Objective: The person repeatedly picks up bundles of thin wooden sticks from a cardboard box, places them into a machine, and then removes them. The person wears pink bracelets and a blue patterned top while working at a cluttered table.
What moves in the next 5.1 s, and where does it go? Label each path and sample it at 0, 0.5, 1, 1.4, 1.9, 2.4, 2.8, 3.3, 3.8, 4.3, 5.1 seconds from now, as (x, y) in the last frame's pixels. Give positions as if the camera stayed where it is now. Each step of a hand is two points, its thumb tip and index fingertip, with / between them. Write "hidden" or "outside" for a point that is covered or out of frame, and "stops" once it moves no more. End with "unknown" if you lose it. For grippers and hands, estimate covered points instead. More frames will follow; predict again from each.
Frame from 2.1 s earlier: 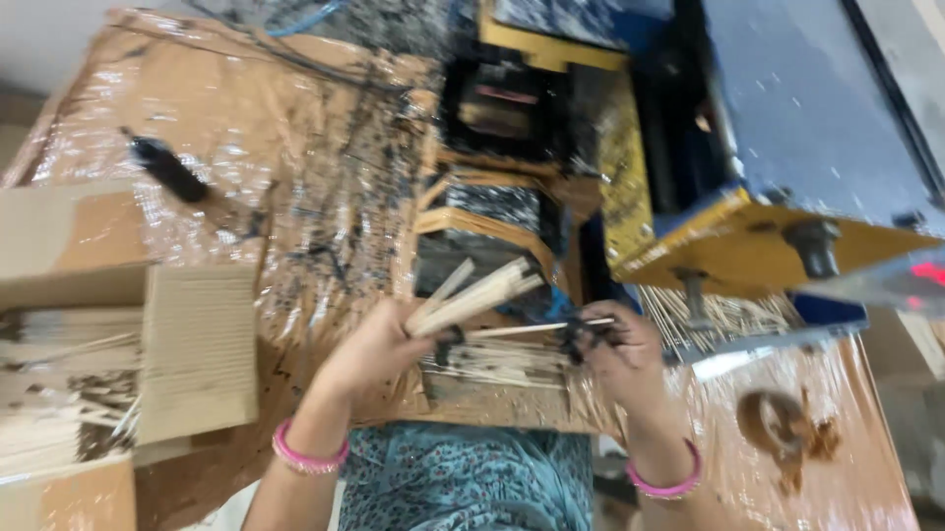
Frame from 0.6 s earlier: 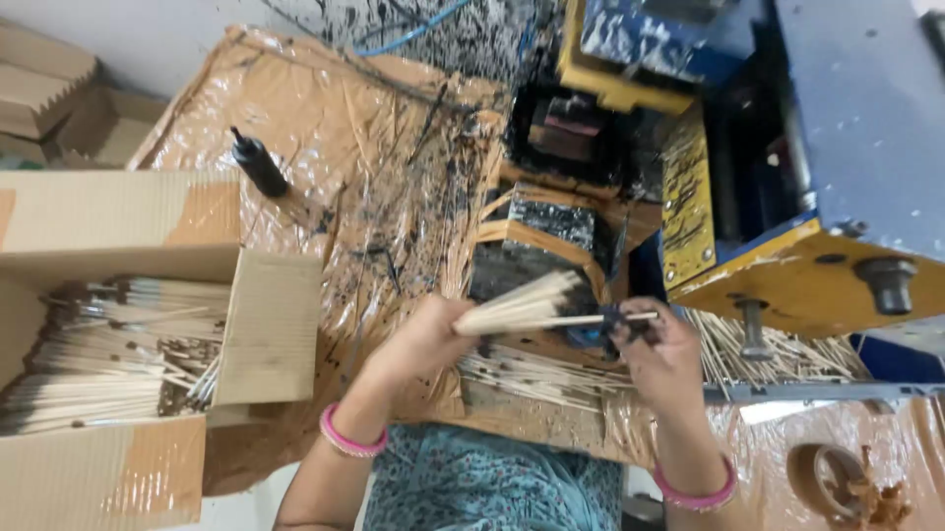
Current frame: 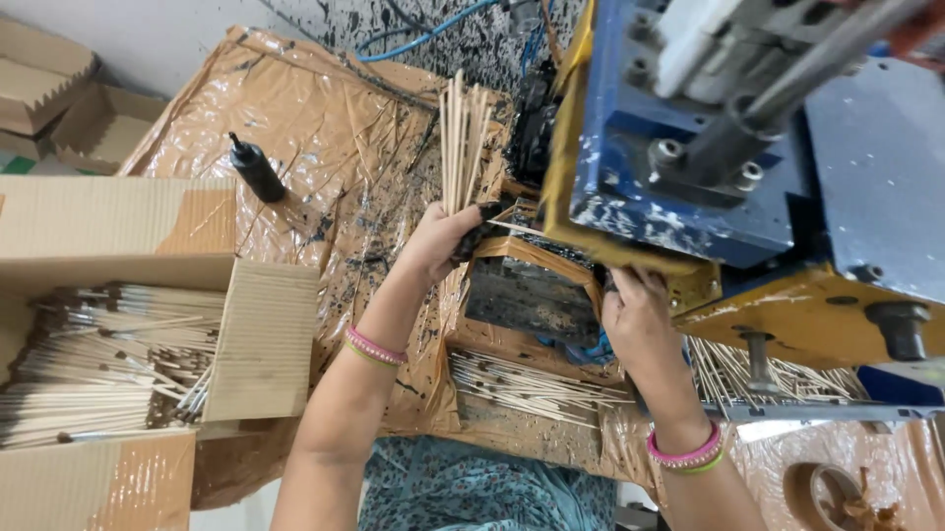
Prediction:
small bundle of wooden sticks: (461, 150) (354, 253) (478, 262) (462, 137) (490, 281) (516, 415) (453, 142) (452, 156) (443, 350) (436, 143) (493, 255)
thin wooden stick: hidden hidden (550, 322) (545, 223) (591, 269) hidden hidden hidden hidden hidden hidden
thin wooden stick: hidden hidden hidden hidden hidden (551, 375) (542, 224) (551, 223) hidden hidden hidden
thin wooden stick: hidden hidden hidden hidden hidden hidden hidden hidden hidden (524, 224) (634, 268)
left hand: (483, 210)/(486, 213) (398, 300)/(402, 308) (460, 309)/(467, 316) (485, 200)/(483, 212) (425, 289)/(434, 263) (477, 384)/(466, 378) (481, 205)/(486, 208) (479, 213)/(484, 229) (439, 364)/(433, 361) (461, 209)/(463, 216) (417, 265)/(421, 262)
right hand: (615, 282)/(610, 255) (733, 385)/(744, 376) (622, 344)/(622, 329) (618, 271)/(601, 243) (662, 315)/(660, 297) (604, 387)/(606, 362) (608, 266)/(592, 244) (625, 267)/(614, 244) (669, 398)/(685, 372) (607, 264)/(591, 247) (697, 347)/(699, 335)

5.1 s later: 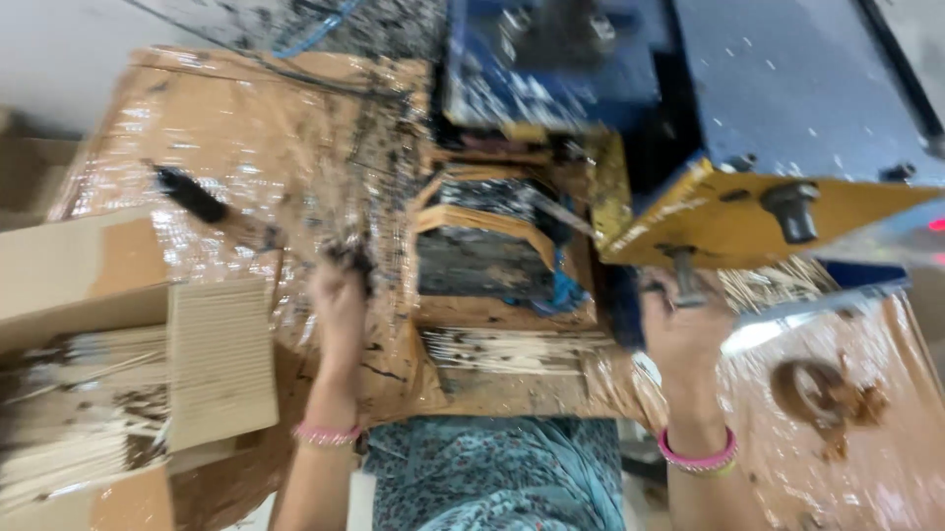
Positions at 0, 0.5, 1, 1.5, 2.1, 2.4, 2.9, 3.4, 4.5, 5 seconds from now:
small bundle of wooden sticks: (427, 238) (476, 294) (372, 124) (337, 186) (488, 292) (366, 122) (363, 130) (501, 328) (376, 188) (481, 332)
thin wooden stick: hidden (520, 308) (469, 189) (571, 214) hidden hidden hidden hidden hidden hidden
thin wooden stick: hidden hidden hidden hidden (542, 293) (461, 185) (475, 182) hidden hidden hidden
left hand: (355, 266)/(358, 262) (435, 328)/(437, 329) (407, 176)/(414, 185) (360, 251)/(371, 253) (455, 324)/(462, 319) (399, 183)/(403, 201) (398, 187)/(408, 196) (447, 352)/(455, 354) (388, 241)/(399, 242) (444, 349)/(437, 350)
right hand: (645, 283)/(644, 271) (580, 310)/(575, 293) (550, 222)/(530, 192) (648, 266)/(642, 254) (576, 293)/(576, 275) (539, 207)/(518, 192) (561, 206)/(549, 187) (617, 337)/(618, 306) (587, 228)/(576, 211) (603, 333)/(601, 302)

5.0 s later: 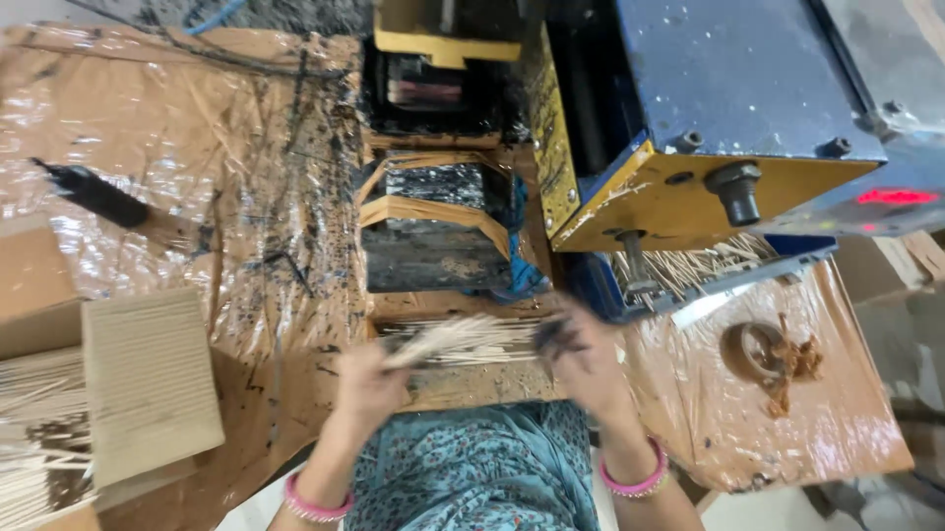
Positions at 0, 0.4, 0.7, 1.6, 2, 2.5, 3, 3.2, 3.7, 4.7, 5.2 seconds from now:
small bundle of wooden sticks: (439, 342) (290, 126) (315, 109) (470, 336) (302, 127) (318, 161) (429, 323) (438, 272) (328, 99) (459, 291) (332, 103)
thin wooden stick: hidden (400, 199) (403, 177) hidden hidden hidden hidden hidden hidden hidden hidden
thin wooden stick: hidden hidden hidden hidden hidden hidden hidden (484, 288) (429, 166) hidden hidden
thin wooden stick: hidden hidden hidden hidden hidden hidden hidden hidden hidden (508, 296) (424, 165)
left hand: (401, 362)/(393, 364) (335, 191)/(341, 215) (356, 168)/(364, 177) (444, 359)/(430, 360) (355, 173)/(358, 192) (348, 211)/(361, 216) (400, 350)/(399, 350) (399, 308)/(402, 315) (360, 157)/(369, 166) (419, 317)/(408, 327) (354, 155)/(364, 171)
right hand: (562, 341)/(559, 310) (494, 224)/(474, 204) (510, 218)/(493, 190) (536, 351)/(527, 308) (503, 208)/(479, 189) (526, 216)/(513, 203) (557, 330)/(552, 295) (536, 288)/(533, 274) (510, 204)/(487, 171) (563, 288)/(560, 272) (505, 198)/(482, 168)

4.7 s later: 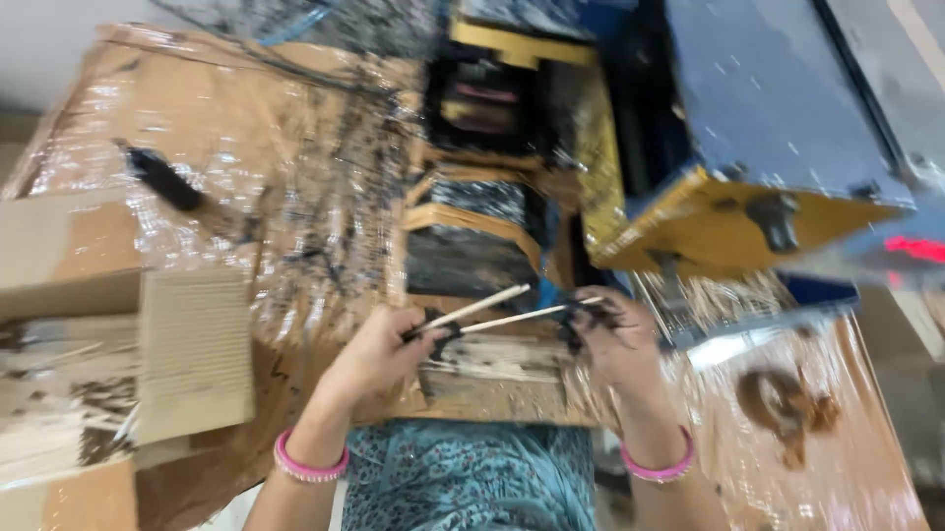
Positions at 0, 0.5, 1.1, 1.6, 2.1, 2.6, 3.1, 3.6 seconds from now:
small bundle of wooden sticks: (472, 308) (369, 122) (321, 186) (465, 290) (365, 135) (349, 159) hidden hidden
thin wooden stick: (520, 317) (450, 185) (549, 240) hidden hidden hidden hidden hidden
thin wooden stick: hidden hidden hidden (521, 314) (458, 194) (498, 208) hidden hidden
thin wooden stick: hidden hidden hidden hidden hidden hidden (521, 321) (455, 181)
left hand: (432, 330)/(420, 339) (384, 171)/(391, 187) (329, 242)/(343, 238) (437, 324)/(439, 332) (391, 180)/(395, 191) (353, 223)/(361, 216) (458, 332)/(459, 337) (385, 164)/(388, 177)
right hand: (574, 313)/(573, 298) (525, 222)/(505, 192) (607, 284)/(603, 264) (573, 322)/(573, 306) (533, 236)/(514, 203) (579, 252)/(570, 237) (570, 329)/(568, 315) (532, 213)/(512, 190)

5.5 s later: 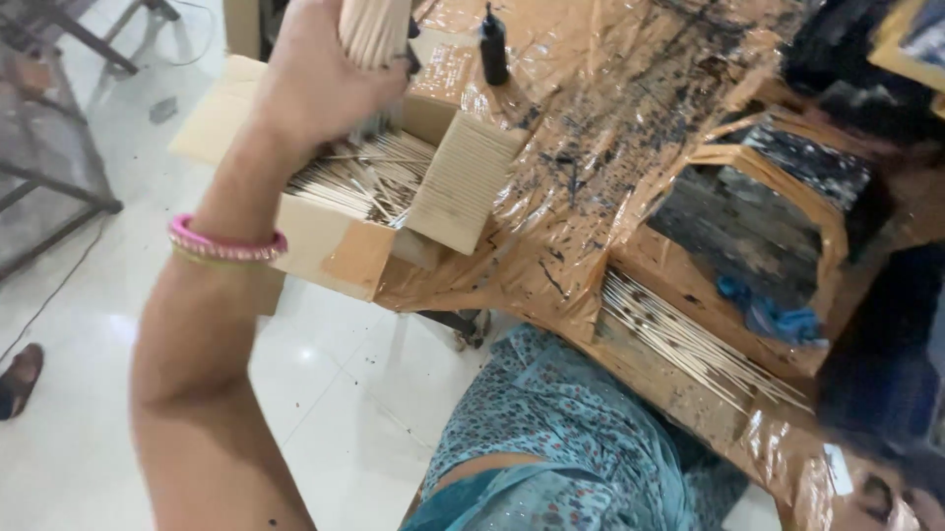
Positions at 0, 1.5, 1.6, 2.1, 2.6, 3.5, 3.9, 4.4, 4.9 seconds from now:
large bundle of wooden sticks: (375, 37) (718, 55) (712, 47) (675, 265) (693, 37) (580, 242) (654, 96) (715, 38) (561, 148)
thin wooden stick: hidden hidden hidden (789, 320) (795, 166) hidden hidden hidden hidden
thin wooden stick: hidden hidden hidden hidden hidden (675, 260) (768, 235) (763, 156) hidden
left hand: (403, 85)/(399, 42) (711, 149)/(726, 118) (702, 152)/(712, 127) (652, 307)/(675, 276) (700, 130)/(706, 106) (611, 283)/(619, 279) (649, 199)/(673, 183) (710, 133)/(718, 108) (605, 199)/(613, 184)

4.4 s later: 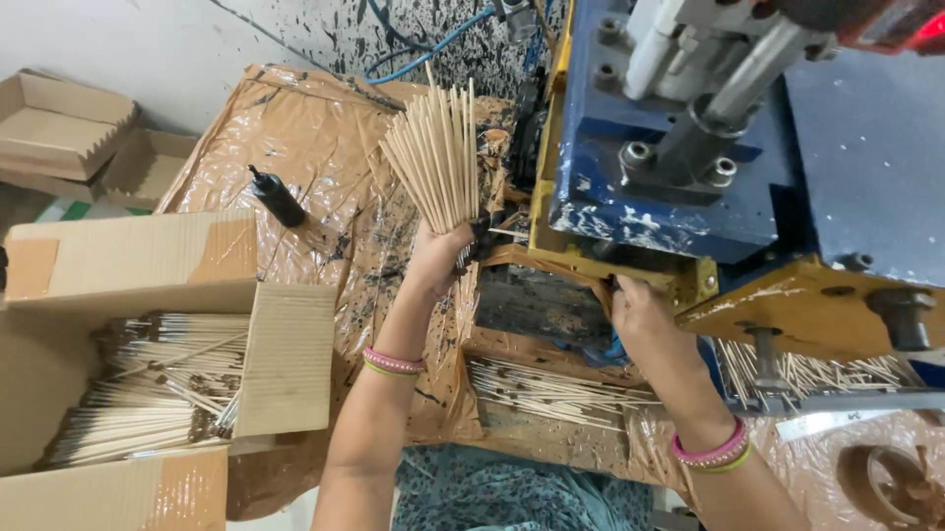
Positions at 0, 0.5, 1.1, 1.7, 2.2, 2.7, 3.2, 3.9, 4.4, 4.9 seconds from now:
large bundle of wooden sticks: (437, 162) (353, 287) (407, 202) (451, 162) (382, 321) (420, 237) (381, 313) (405, 195) (450, 162) (406, 259)
thin wooden stick: hidden (406, 230) (534, 284) (556, 242) hidden hidden hidden hidden hidden hidden
thin wooden stick: hidden hidden hidden hidden hidden (545, 299) (562, 325) (534, 254) (556, 240) (569, 258)
left hand: (469, 230)/(466, 209) (413, 313)/(414, 297) (452, 275)/(458, 255) (479, 240)/(485, 215) (424, 359)/(419, 342) (453, 307)/(457, 288) (411, 344)/(406, 329) (458, 258)/(454, 238) (477, 235)/(474, 215) (445, 288)/(442, 278)
right hand: (622, 290)/(616, 268) (762, 384)/(766, 367) (616, 325)/(608, 300) (626, 283)/(625, 266) (785, 391)/(797, 376) (627, 304)/(627, 284) (640, 357)/(645, 339) (612, 287)/(599, 268) (632, 294)/(621, 254) (660, 305)/(654, 292)

